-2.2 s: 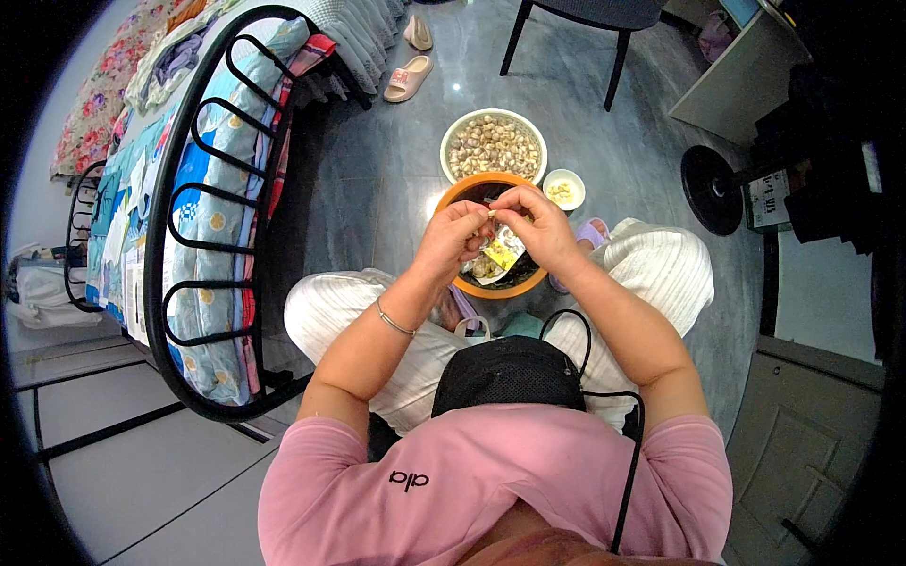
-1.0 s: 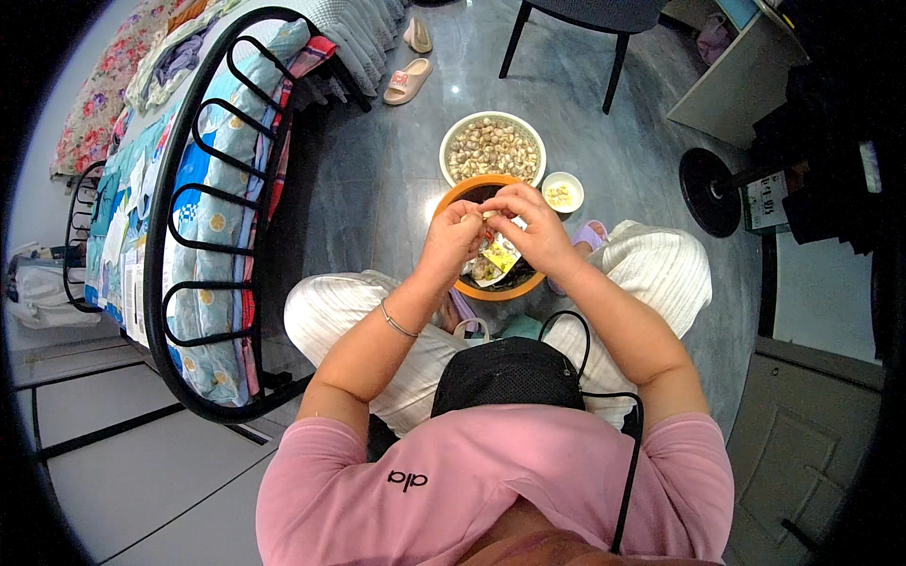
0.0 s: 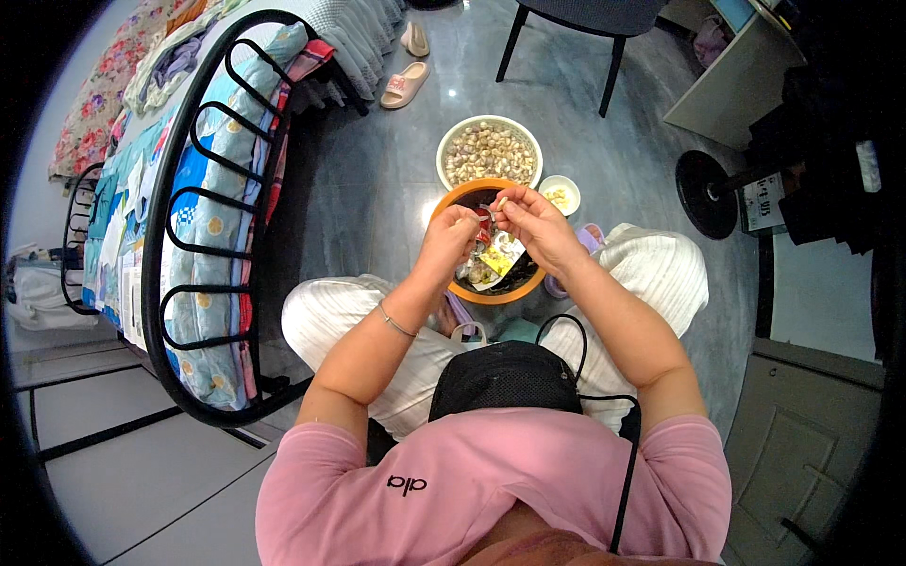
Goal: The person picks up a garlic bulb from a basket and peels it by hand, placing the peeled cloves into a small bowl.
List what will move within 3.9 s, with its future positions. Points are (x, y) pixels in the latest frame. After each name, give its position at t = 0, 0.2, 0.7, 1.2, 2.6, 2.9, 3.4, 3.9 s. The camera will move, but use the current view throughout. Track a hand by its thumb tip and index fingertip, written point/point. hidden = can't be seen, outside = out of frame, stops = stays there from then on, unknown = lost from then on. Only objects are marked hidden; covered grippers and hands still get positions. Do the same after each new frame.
garlic clove: (500, 204) (497, 205) (492, 212) (490, 214) (482, 219) (489, 217) stops
right hand: (510, 200)/(501, 193) (504, 203)/(498, 194) (496, 213)/(493, 202) (495, 216)/(494, 206) (490, 215)/(487, 212) (498, 207)/(492, 207) (506, 202)/(498, 202) (506, 201)/(500, 201)

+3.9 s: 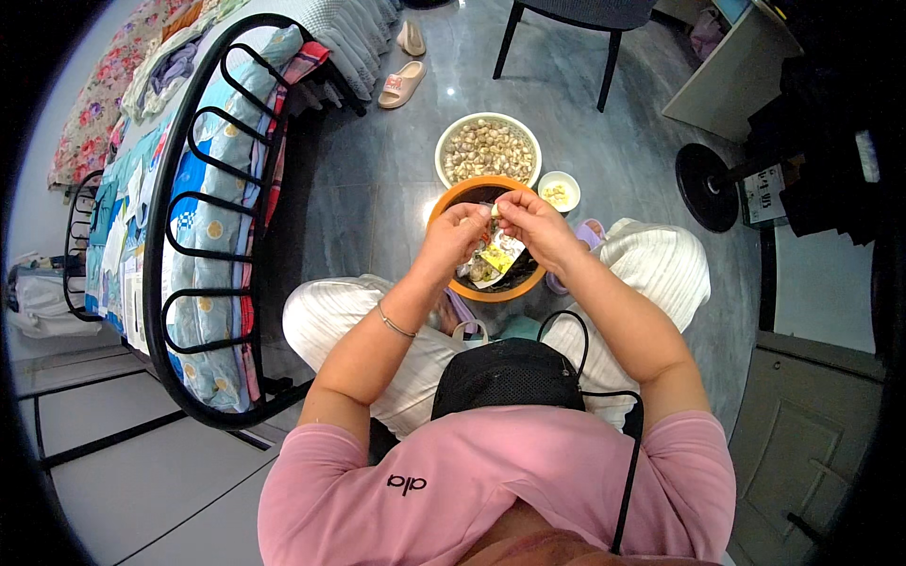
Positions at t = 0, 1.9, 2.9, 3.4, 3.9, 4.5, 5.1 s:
right hand: (505, 198)/(499, 199) (497, 209)/(488, 213) (497, 209)/(493, 210) (497, 208)/(491, 210) (502, 207)/(493, 209) (496, 212)/(496, 206) (496, 216)/(496, 206)

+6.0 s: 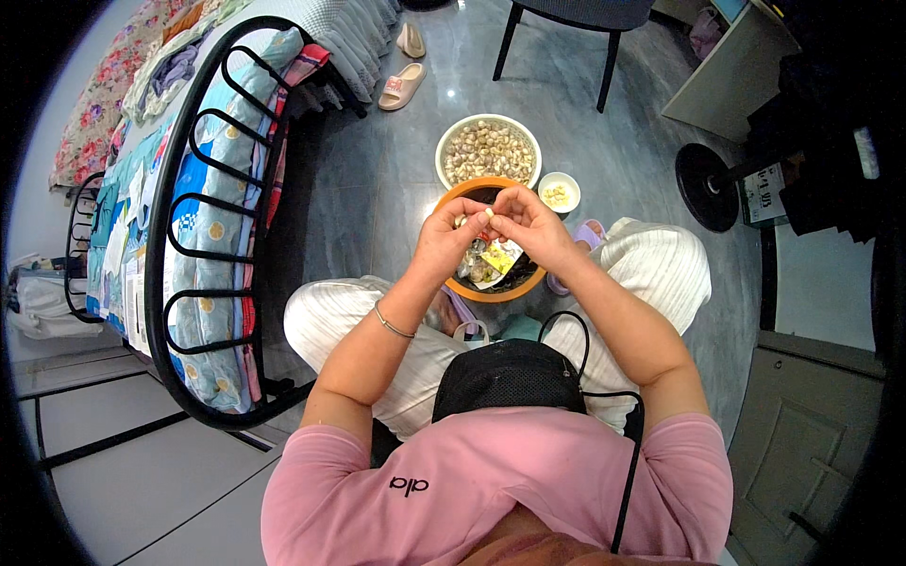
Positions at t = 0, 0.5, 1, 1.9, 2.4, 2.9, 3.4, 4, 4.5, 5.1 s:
left hand: (488, 212)/(491, 209) (489, 207)/(490, 207) (487, 207)/(488, 206) (485, 209)/(487, 208) (487, 212)/(486, 211) (479, 207)/(483, 211) (482, 206)/(489, 223) (484, 207)/(489, 223) (484, 203)/(488, 230) (461, 194)/(481, 213)

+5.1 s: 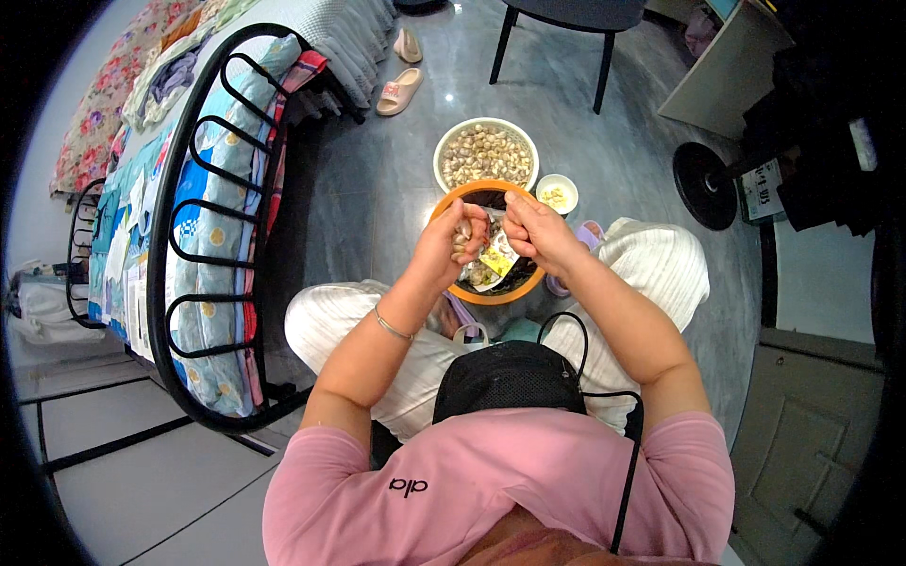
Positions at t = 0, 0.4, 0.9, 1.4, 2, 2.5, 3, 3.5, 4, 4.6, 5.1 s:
handful of garlic cloves: (463, 235) (463, 233) (469, 228) (463, 230) hidden hidden hidden (478, 244) (479, 246) hidden hidden
left hand: (458, 197)/(478, 216) (444, 189)/(492, 191) (446, 186)/(496, 187) (456, 193)/(476, 206) (477, 203)/(483, 223) unknown
right hand: (512, 197)/(509, 217) (532, 185)/(518, 188) (476, 248)/(474, 226) (494, 217)/(490, 223) (501, 213)/(495, 216) (499, 216)/(497, 218) (499, 222)/(502, 223) (500, 224)/(506, 223) (501, 226)/(505, 225) (510, 216)/(506, 218) (509, 205)/(507, 213)

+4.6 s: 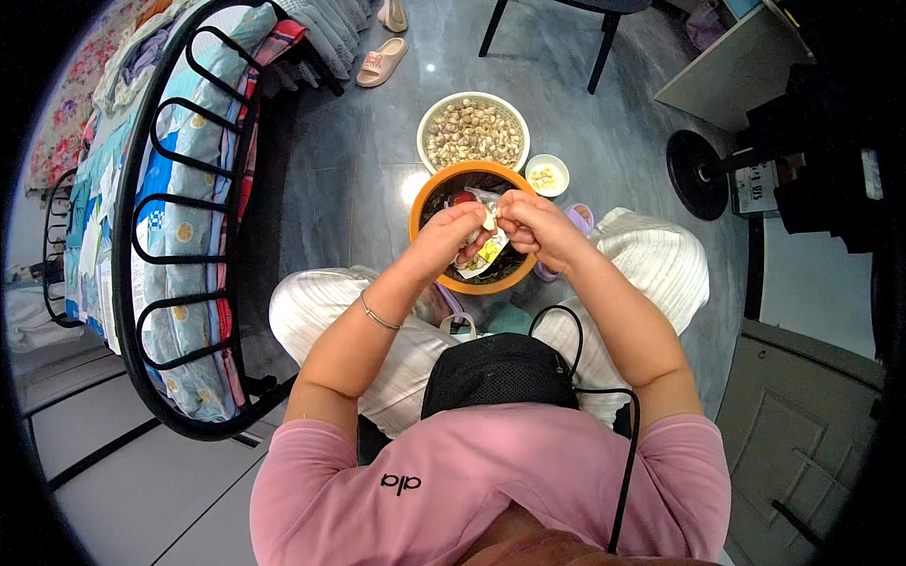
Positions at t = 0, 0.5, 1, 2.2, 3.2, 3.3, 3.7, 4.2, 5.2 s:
garlic clove: (490, 219) (491, 219) (488, 214) (479, 209) stops
left hand: (483, 208)/(489, 226) (484, 206)/(491, 226) (480, 202)/(489, 221) (472, 197)/(477, 217) (470, 195)/(473, 217) (469, 195)/(472, 216) (470, 195)/(474, 217) (474, 199)/(479, 215) (473, 199)/(482, 212)

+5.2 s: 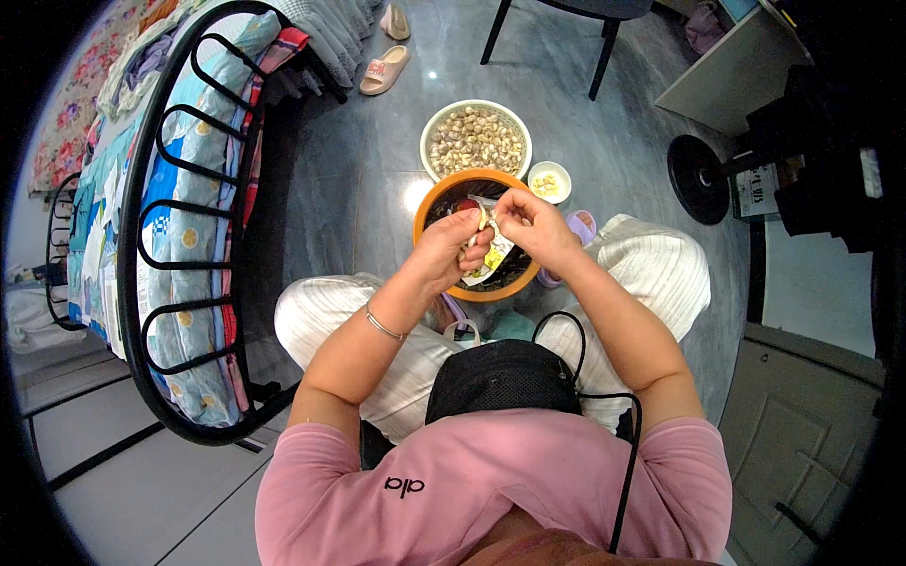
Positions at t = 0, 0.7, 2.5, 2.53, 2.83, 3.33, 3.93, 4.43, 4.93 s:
handful of garlic cloves: (469, 241) (467, 239) (470, 241) (470, 240) (468, 237) hidden hidden hidden (457, 220)

